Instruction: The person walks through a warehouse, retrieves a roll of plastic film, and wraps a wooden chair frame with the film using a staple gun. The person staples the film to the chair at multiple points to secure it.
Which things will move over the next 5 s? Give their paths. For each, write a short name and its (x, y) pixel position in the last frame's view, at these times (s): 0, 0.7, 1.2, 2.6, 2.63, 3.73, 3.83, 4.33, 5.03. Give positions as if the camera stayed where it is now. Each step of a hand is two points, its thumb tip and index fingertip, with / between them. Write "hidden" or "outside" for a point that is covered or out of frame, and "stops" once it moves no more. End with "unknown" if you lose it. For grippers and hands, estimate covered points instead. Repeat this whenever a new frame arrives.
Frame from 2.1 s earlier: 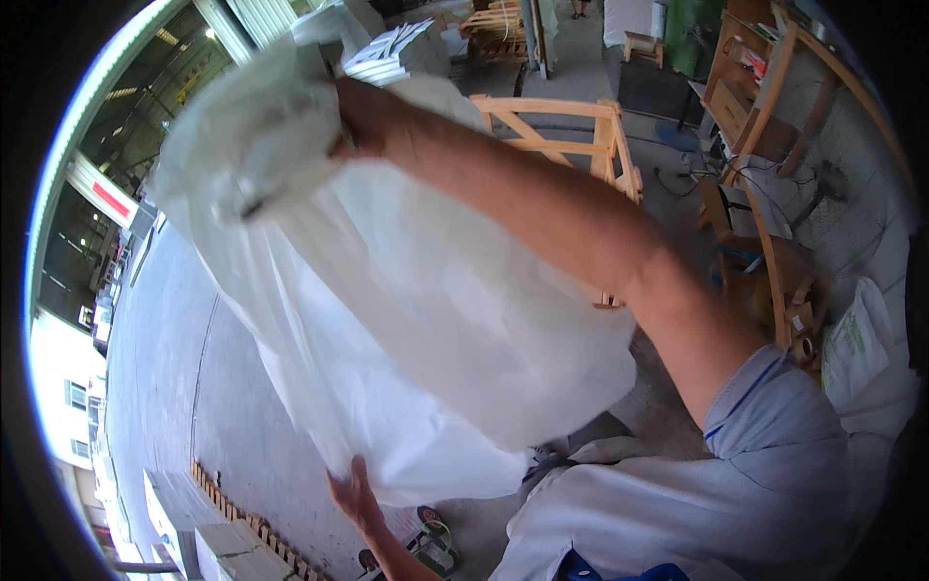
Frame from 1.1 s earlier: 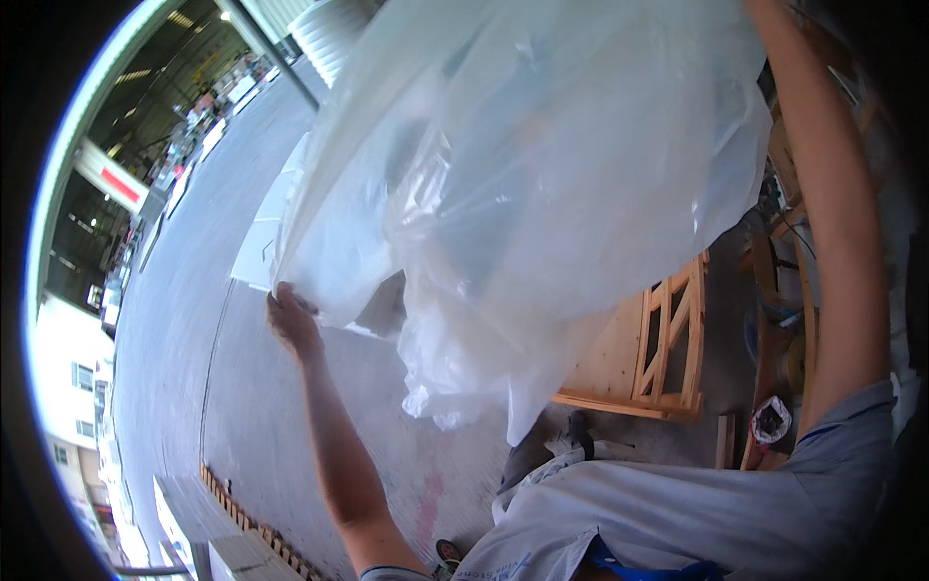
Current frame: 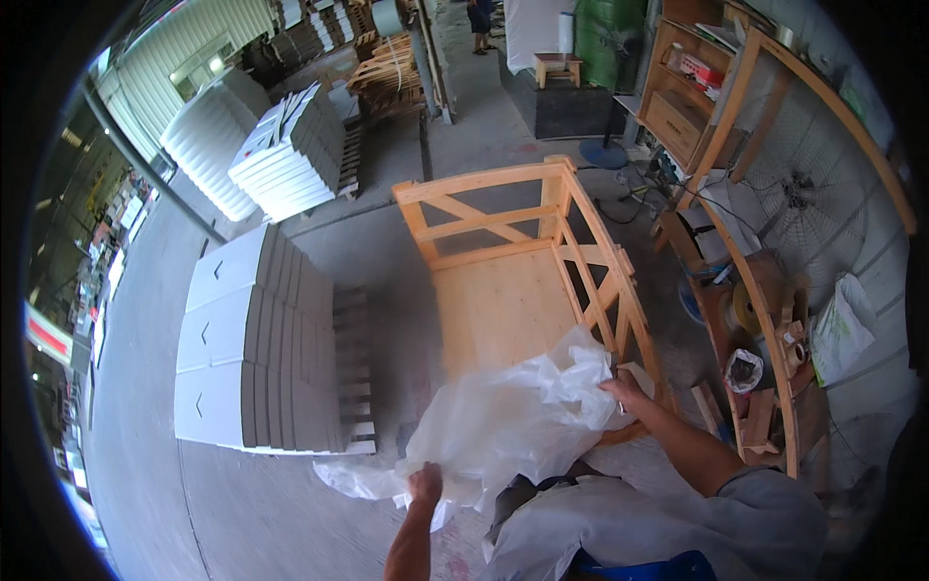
translucent white plastic sheet: (493, 421) (444, 288) (441, 226) (485, 345) (486, 344) (574, 416) (577, 418) (591, 425) (552, 400)
metal staple gun with yellow grip: (617, 392) (597, 205) (591, 241) (626, 268) (637, 265) (724, 429) (730, 430) (683, 416) (609, 391)
left hand: (436, 472)/(436, 473) (298, 270)/(286, 267) (357, 305)/(344, 313) (377, 356)/(374, 352) (377, 361)/(375, 355) (504, 540)/(502, 539) (515, 546)/(512, 542) (539, 555)/(535, 550) (550, 472)/(550, 457)
right hand: (599, 384)/(599, 383) (572, 190)/(570, 188) (585, 225)/(589, 230) (600, 256)/(600, 254) (611, 255)/(611, 252) (714, 451)/(718, 449) (724, 449)/(728, 446) (742, 488)/(746, 482) (604, 397)/(607, 393)

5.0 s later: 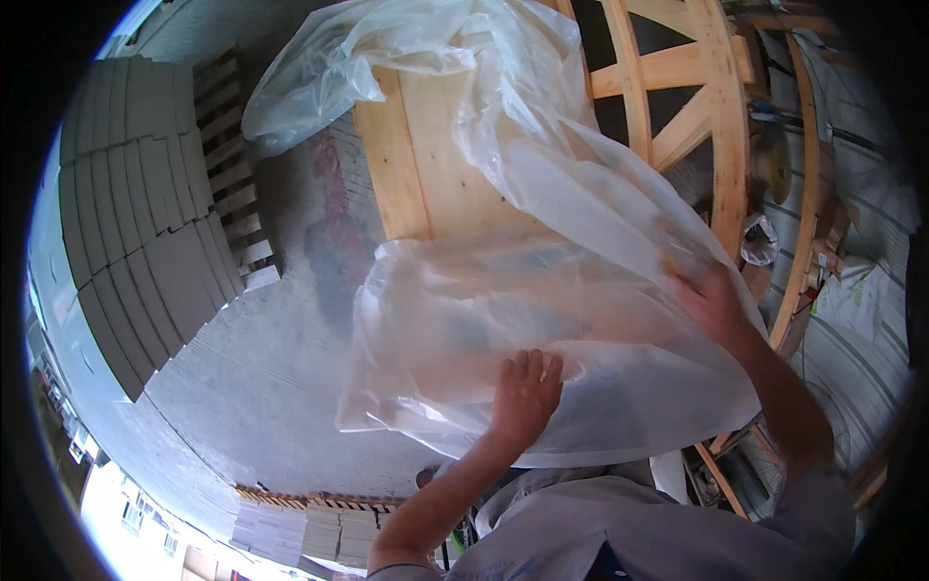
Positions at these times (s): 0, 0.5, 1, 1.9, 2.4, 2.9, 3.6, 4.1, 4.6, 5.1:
translucent white plastic sheet: (566, 247) (547, 235) (565, 223) (560, 236) (557, 234) (561, 239) (555, 245) (579, 256) (610, 230) (628, 223)
metal staple gun with yellow grip: (676, 272) (570, 264) (618, 268) (598, 259) (584, 245) (437, 233) (423, 269) (527, 184) (561, 153) (513, 158)
left hand: (551, 383)/(554, 359) (571, 437)/(577, 408) (518, 254)/(507, 257) (434, 277)/(411, 275) (426, 284)/(408, 277) (430, 292)/(404, 276) (424, 294)/(399, 275) (428, 273)/(412, 263) (594, 263)/(581, 253) (594, 267)/(581, 258)
right hand: (667, 283)/(668, 268) (582, 276)/(581, 269) (628, 286)/(626, 278) (631, 300)/(626, 284) (623, 293)/(620, 275) (436, 250)/(449, 252) (420, 274)/(421, 276) (529, 203)/(539, 204) (565, 174)/(573, 169) (586, 244)/(589, 239)

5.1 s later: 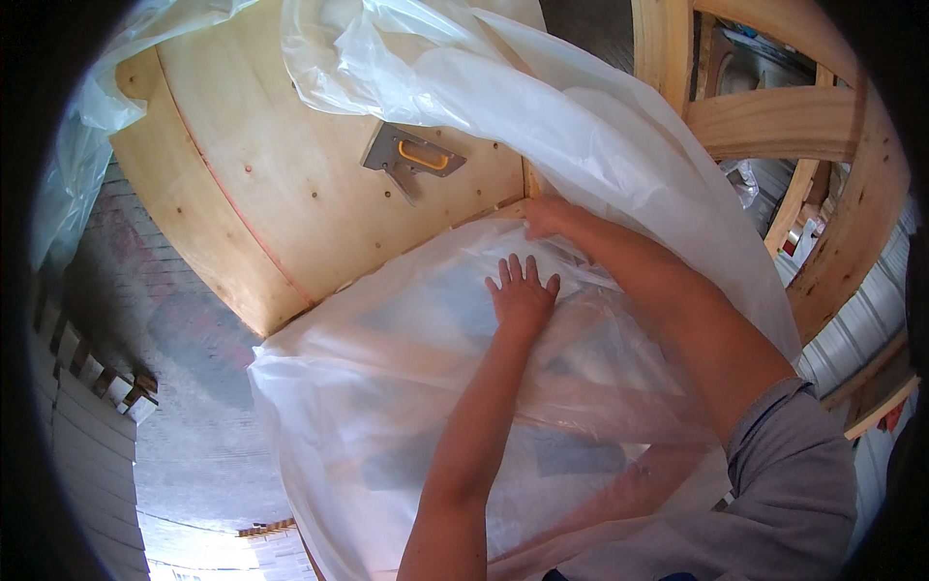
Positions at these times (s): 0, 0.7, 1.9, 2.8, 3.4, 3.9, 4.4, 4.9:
translucent white plastic sheet: (595, 196) (574, 239) (595, 216) (560, 231) (550, 230) (571, 228) (589, 242) (575, 251)
metal staple gun with yellow grip: (408, 155) (408, 155) (408, 155) (408, 155) (408, 155) (402, 163) (516, 232) (537, 223)
left hand: (554, 279)/(527, 258) (569, 277)/(540, 255) (563, 272)/(539, 260) (581, 310)/(561, 274) (583, 299)/(558, 285) (578, 300)/(563, 271) (583, 298)/(558, 287) (582, 300)/(557, 287)
right hand: (530, 230)/(531, 217) (527, 168)/(528, 161) (532, 192)/(536, 178) (425, 194)/(430, 160) (450, 161)/(461, 135) (408, 185)/(419, 152) (513, 220)/(524, 221) (523, 200)/(535, 212)

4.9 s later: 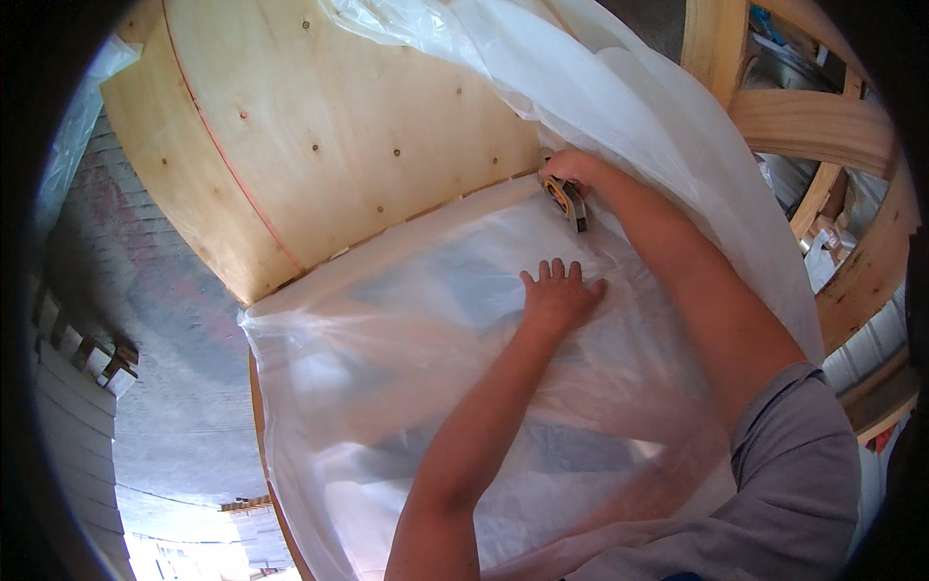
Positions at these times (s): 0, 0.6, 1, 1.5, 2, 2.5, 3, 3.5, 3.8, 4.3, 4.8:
translucent white plastic sheet: (595, 232) (591, 168) (575, 206) (627, 224) (667, 349) (724, 455) (729, 497) (658, 408) (638, 393) (615, 346) (572, 313)
metal staple gun with yellow grip: (563, 196) (477, 221) (443, 240) (708, 502) outside outside outside hidden hidden hidden outside
left hand: (599, 285)/(572, 269) (600, 285)/(574, 265) (597, 288)/(579, 244) (429, 409)/(372, 376) outside outside outside outside outside outside/(401, 576) (389, 580)/(403, 574)
right hand: (540, 174)/(551, 188) (453, 215)/(463, 215) (414, 222)/(435, 224) (577, 326)/(583, 297) (652, 513)/(666, 503) (678, 499)/(678, 495) (687, 486)/(682, 476) outside/(651, 563) outside outside (269, 469)/(294, 432)

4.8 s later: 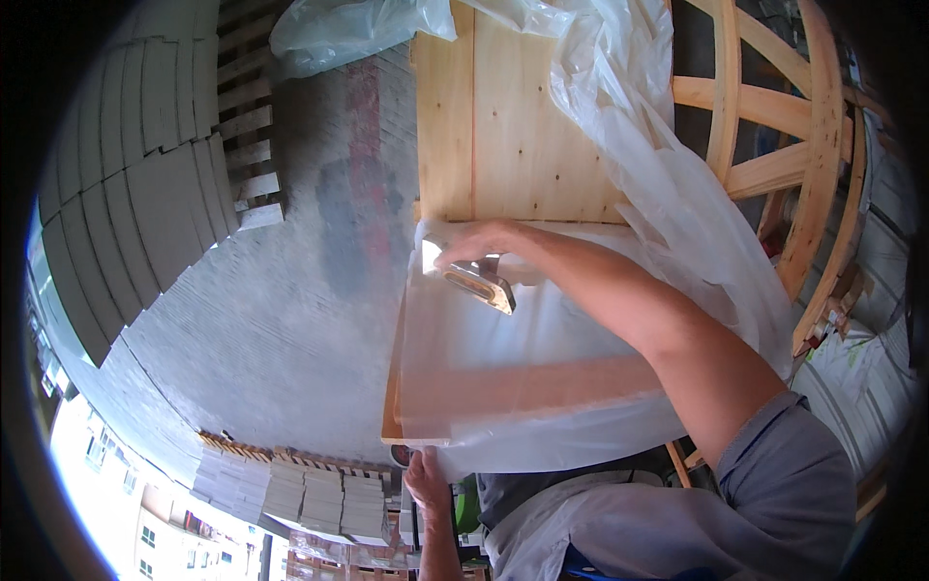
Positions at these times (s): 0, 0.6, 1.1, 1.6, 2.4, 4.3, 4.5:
translucent white plastic sheet: (639, 232) (648, 238) (701, 265) (724, 271) (716, 257) (684, 229) (679, 234)
metal staple gun with yellow grip: (469, 276) (538, 224) (722, 260) (741, 240) (747, 233) (683, 278) (683, 282)
left hand: (426, 446)/(435, 456) (420, 444)/(419, 441) (724, 416)/(722, 388) (734, 367)/(736, 361) (738, 397)/(737, 388) (770, 402)/(771, 388) (771, 402)/(772, 390)
right hand: (437, 264)/(455, 266) (526, 219)/(539, 237) (716, 267)/(720, 275) (739, 247)/(737, 256) (747, 246)/(746, 246) (669, 266)/(674, 272) (670, 271)/(675, 275)

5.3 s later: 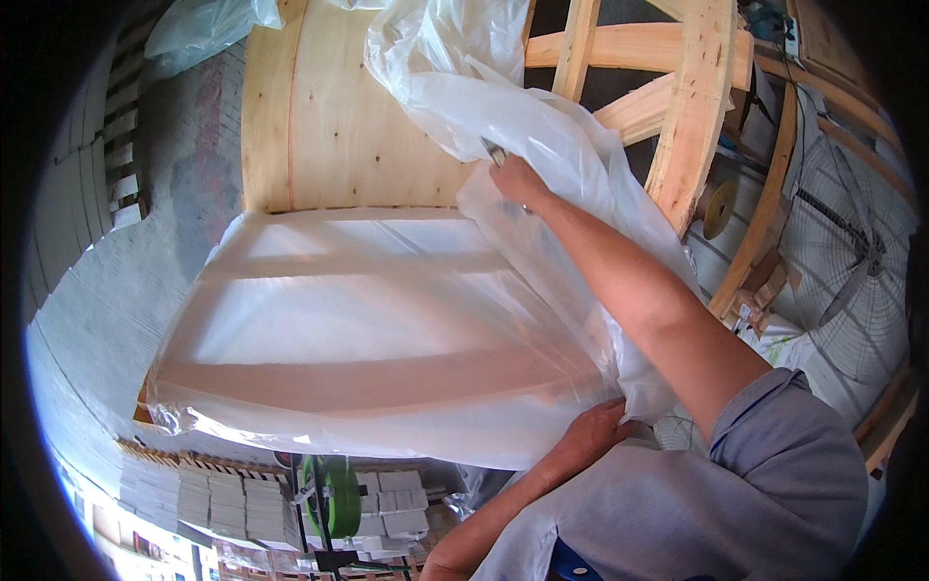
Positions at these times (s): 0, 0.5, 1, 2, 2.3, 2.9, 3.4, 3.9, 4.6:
translucent white plastic sheet: (501, 218) (496, 190) (491, 202) (495, 219) (521, 242) (501, 225) (553, 170) (503, 122) (460, 57)
metal staple gun with yellow grip: (505, 167) (423, 258) (382, 262) (482, 309) (620, 357) (615, 351) (733, 296) (753, 232) (830, 51)
left hand: (631, 424)/(635, 408) (626, 425)/(629, 407) (626, 420)/(629, 399) (617, 408)/(614, 398) (617, 416)/(612, 406) (596, 415)/(584, 392) (617, 225)/(585, 234) (567, 217)/(535, 223) (556, 155)/(551, 159)
right hand: (488, 171)/(505, 171) (394, 251)/(412, 253) (351, 260)/(374, 254) (471, 327)/(513, 323) (592, 352)/(609, 356) (604, 367)/(610, 356) (745, 305)/(724, 298) (767, 239)/(746, 234) unknown

